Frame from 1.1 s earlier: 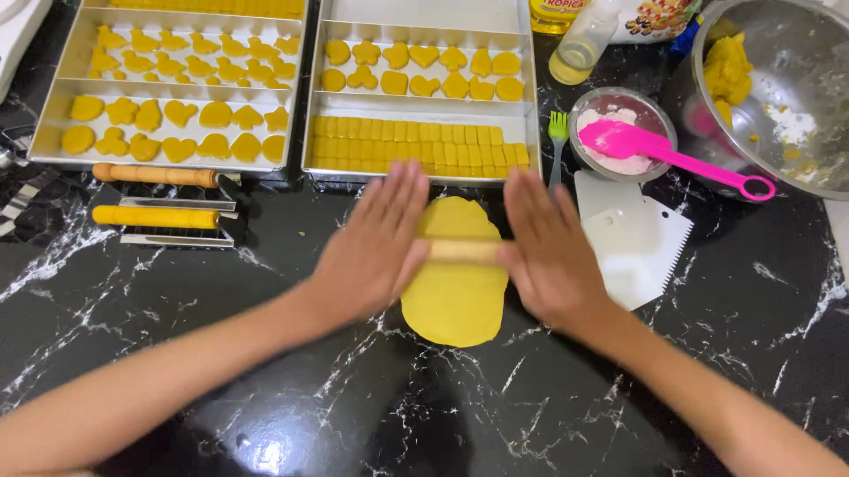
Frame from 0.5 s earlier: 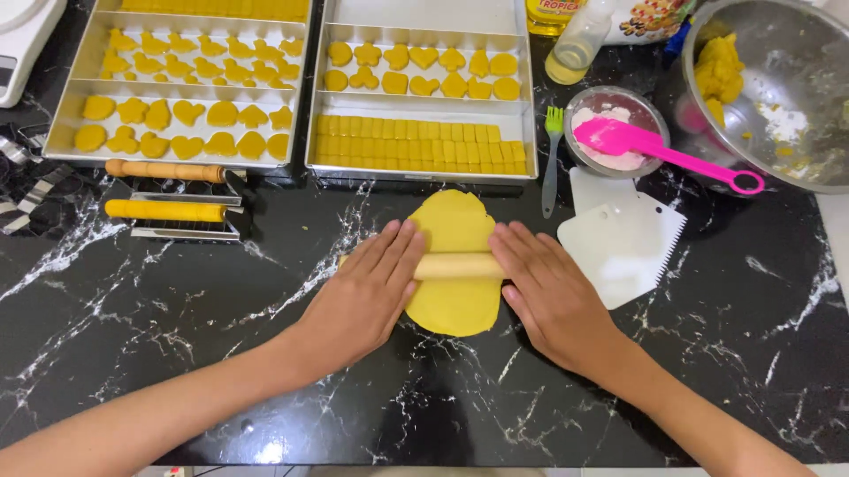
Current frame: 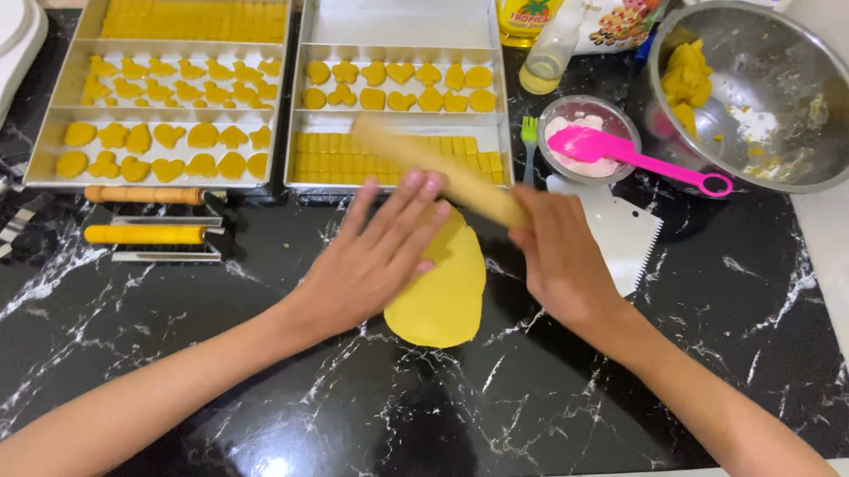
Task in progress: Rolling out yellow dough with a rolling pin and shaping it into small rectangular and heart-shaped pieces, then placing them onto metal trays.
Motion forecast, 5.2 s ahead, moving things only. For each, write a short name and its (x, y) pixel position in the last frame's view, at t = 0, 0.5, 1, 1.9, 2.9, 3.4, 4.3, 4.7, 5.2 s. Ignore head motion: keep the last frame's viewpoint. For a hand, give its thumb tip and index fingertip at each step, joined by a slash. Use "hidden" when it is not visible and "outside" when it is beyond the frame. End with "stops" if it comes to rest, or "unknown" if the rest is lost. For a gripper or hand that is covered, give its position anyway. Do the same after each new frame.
wooden rolling pin: (448, 176) (521, 140) (521, 131) stops
white plastic dough scraper: (610, 245) (610, 245) (610, 245) (585, 258) (517, 257) (506, 260) (490, 267) (486, 265) (471, 268)
left hand: (431, 267)/(439, 199) (471, 304)/(465, 228) (468, 298)/(466, 227) (465, 296)/(466, 228) (463, 295)/(467, 236) (460, 297)/(479, 259) (453, 310)/(464, 270) (444, 306)/(452, 268) (436, 292)/(451, 268)
right hand: (516, 241)/(510, 198) (518, 182)/(531, 155) (498, 211)/(526, 149) (541, 259)/(586, 230) (491, 229)/(516, 209) (493, 242)/(498, 210) (478, 241)/(474, 243) (479, 240)/(479, 234) (467, 269)/(467, 244)

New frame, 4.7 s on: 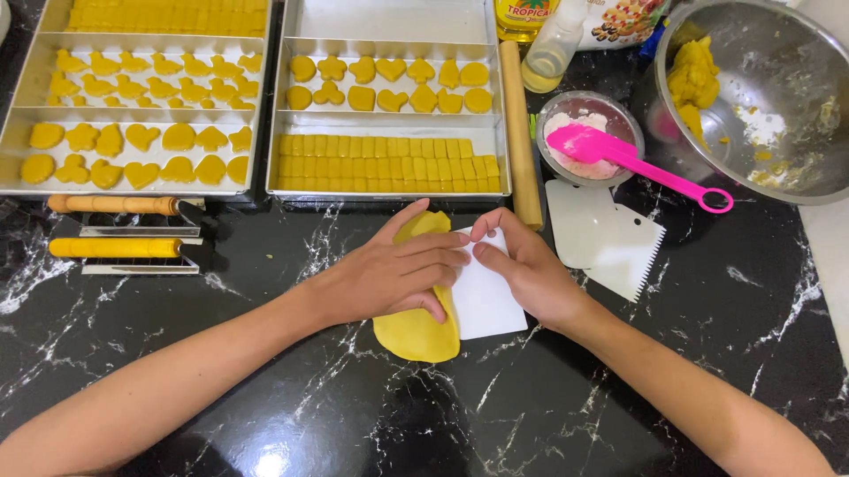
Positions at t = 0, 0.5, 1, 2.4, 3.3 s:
flat sheet of yellow dough: (418, 289) (417, 291) (417, 291) (464, 287) (427, 291)
white plastic dough scraper: (486, 285) (469, 286) (481, 273) (588, 261) (588, 261)
left hand: (440, 322)/(449, 281) (432, 305)/(448, 280) (446, 307)/(441, 278) (477, 261)/(462, 253) (402, 256)/(407, 251)
right hand: (478, 249)/(477, 242) (464, 279)/(465, 252) (474, 262)/(478, 238) (522, 257)/(505, 232) (478, 254)/(491, 252)

